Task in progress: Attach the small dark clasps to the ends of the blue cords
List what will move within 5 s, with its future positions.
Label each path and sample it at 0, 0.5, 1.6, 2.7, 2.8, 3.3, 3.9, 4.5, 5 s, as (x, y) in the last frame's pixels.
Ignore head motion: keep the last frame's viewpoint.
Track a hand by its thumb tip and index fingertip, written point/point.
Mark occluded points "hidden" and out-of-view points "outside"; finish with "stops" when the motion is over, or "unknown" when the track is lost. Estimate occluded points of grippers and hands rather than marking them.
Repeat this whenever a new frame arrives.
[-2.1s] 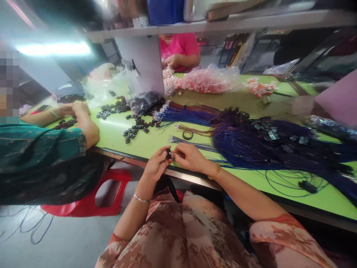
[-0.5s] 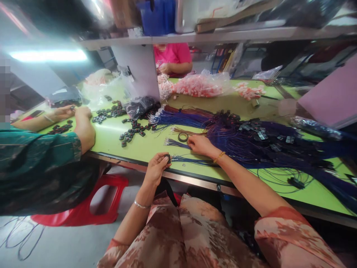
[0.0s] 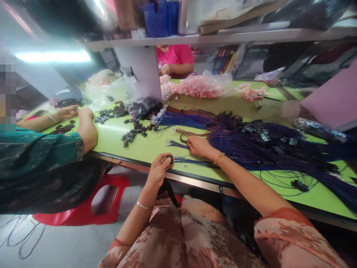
small black clasp: (171, 159) (171, 159) (174, 157) (176, 156) (176, 154) (177, 152) (177, 152) (179, 150) (181, 151)
blue cord with metal tip: (198, 163) (197, 163) hidden hidden hidden (205, 162) (203, 161) hidden hidden
blue cord with metal tip: hidden (187, 144) (178, 156) (180, 156) (179, 155) hidden hidden hidden hidden
brown cord with metal tip: hidden hidden hidden hidden hidden (191, 132) (179, 129) (184, 147) (183, 148)
left hand: (172, 158)/(170, 155) (172, 158)/(171, 155) (174, 155)/(172, 151) (177, 155)/(174, 153) (179, 154)/(174, 152) (179, 150)/(176, 149) (178, 151)/(176, 149) (180, 149)/(178, 147) (182, 149)/(179, 148)
right hand: (189, 145)/(189, 146) (189, 145)/(188, 143) (180, 157)/(184, 160) (180, 158)/(181, 161) (180, 157)/(182, 160) (193, 133)/(193, 134) (181, 131)/(181, 132) (186, 148)/(186, 149) (185, 150)/(184, 151)

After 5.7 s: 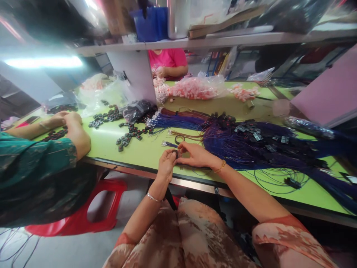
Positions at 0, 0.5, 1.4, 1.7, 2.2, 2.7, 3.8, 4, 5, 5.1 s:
small black clasp: (176, 153) (231, 130) hidden hidden hidden hidden hidden hidden hidden hidden
small black clasp: hidden hidden (124, 152) (133, 153) (145, 155) (158, 156) (165, 157) (164, 156) (167, 157) (168, 156)
blue cord with metal tip: hidden hidden hidden hidden (177, 148) (167, 154) (168, 156) (168, 156) (190, 163) (189, 163)
left hand: (177, 152)/(174, 151) (174, 151)/(174, 150) (127, 154)/(125, 148) (137, 155)/(135, 148) (145, 157)/(143, 152) (159, 157)/(157, 152) (165, 158)/(163, 152) (165, 158)/(163, 153) (168, 157)/(167, 153) (168, 158)/(167, 153)
right hand: (180, 157)/(179, 152) (232, 132)/(231, 127) (187, 162)/(188, 165) (186, 159)/(187, 162) (180, 156)/(183, 158) (168, 156)/(170, 158) (169, 160)/(171, 163) (169, 160)/(170, 164) (179, 143)/(178, 145) (175, 144)/(174, 145)

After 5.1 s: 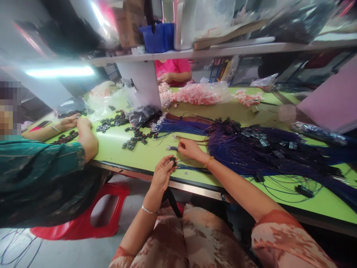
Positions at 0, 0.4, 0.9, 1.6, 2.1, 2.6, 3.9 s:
blue cord with metal tip: (178, 148) (179, 150) (176, 147) (180, 157) (180, 158) (180, 158) hidden
left hand: (174, 162)/(173, 156) (174, 162)/(172, 157) (174, 162)/(172, 157) (175, 159)/(174, 154) (176, 160)/(174, 155) (178, 160)/(175, 156) (180, 157)/(178, 154)
right hand: (181, 148)/(180, 149) (182, 149)/(182, 152) (178, 145)/(179, 147) (181, 162)/(182, 163) (181, 162)/(182, 163) (181, 161)/(182, 164) (182, 135)/(182, 137)

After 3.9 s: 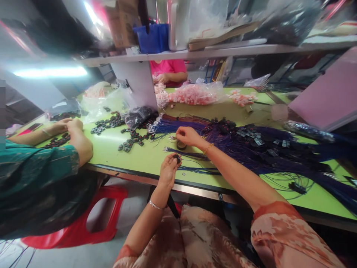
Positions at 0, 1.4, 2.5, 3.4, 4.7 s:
small black clasp: (177, 158) (181, 157) (182, 156) (230, 132) hidden
brown cord with metal tip: (176, 135) (184, 154) (185, 155) hidden hidden
left hand: (178, 158)/(176, 155) (183, 157)/(180, 153) (185, 157)/(181, 155) (179, 155)/(176, 149) (160, 155)/(160, 150)
right hand: (179, 137)/(179, 138) (186, 156)/(186, 157) (186, 158)/(188, 162) (230, 134)/(231, 127) (189, 166)/(191, 170)

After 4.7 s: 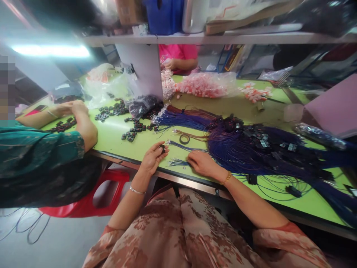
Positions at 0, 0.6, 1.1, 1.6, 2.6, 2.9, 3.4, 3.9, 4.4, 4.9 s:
small black clasp: (163, 148) (175, 156) (178, 158) stops
blue cord with metal tip: (187, 161) (183, 158) (182, 158) (184, 159) (199, 166) (198, 166) (199, 166) (199, 166) hidden hidden
blue cord with metal tip: hidden hidden hidden hidden hidden (187, 147) (185, 146) (181, 150) (185, 155) (186, 156)
left hand: (163, 148)/(163, 143) (175, 156)/(176, 151) (179, 158)/(179, 153) (182, 159)/(179, 156) (181, 158)/(179, 156) (182, 159)/(180, 157) (183, 159)/(181, 157) (181, 157)/(180, 154) stops
right hand: (189, 161)/(191, 164) (185, 161)/(185, 162) (185, 161)/(187, 163) (186, 163)/(185, 165) (186, 145)/(186, 145) (188, 145)/(189, 146) (186, 144)/(186, 146) (180, 151)/(182, 152) (186, 157)/(188, 160) (187, 156)/(188, 161)

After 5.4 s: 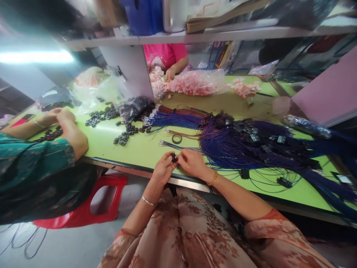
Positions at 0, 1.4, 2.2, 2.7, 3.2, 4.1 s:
small black clasp: (174, 158) (173, 154) (173, 154) (175, 150) stops
brown cord with metal tip: hidden (183, 134) (171, 131) (180, 142) (181, 146) (181, 148)
left hand: (173, 157)/(172, 154) (173, 152)/(171, 152) (173, 152)/(171, 152) (175, 148)/(172, 147) (175, 148)/(173, 146) (179, 148)/(175, 147)
right hand: (180, 156)/(181, 160) (186, 134)/(186, 133) (174, 132)/(173, 133) (181, 138)/(182, 140) (182, 147)/(184, 149) (182, 151)/(182, 150)

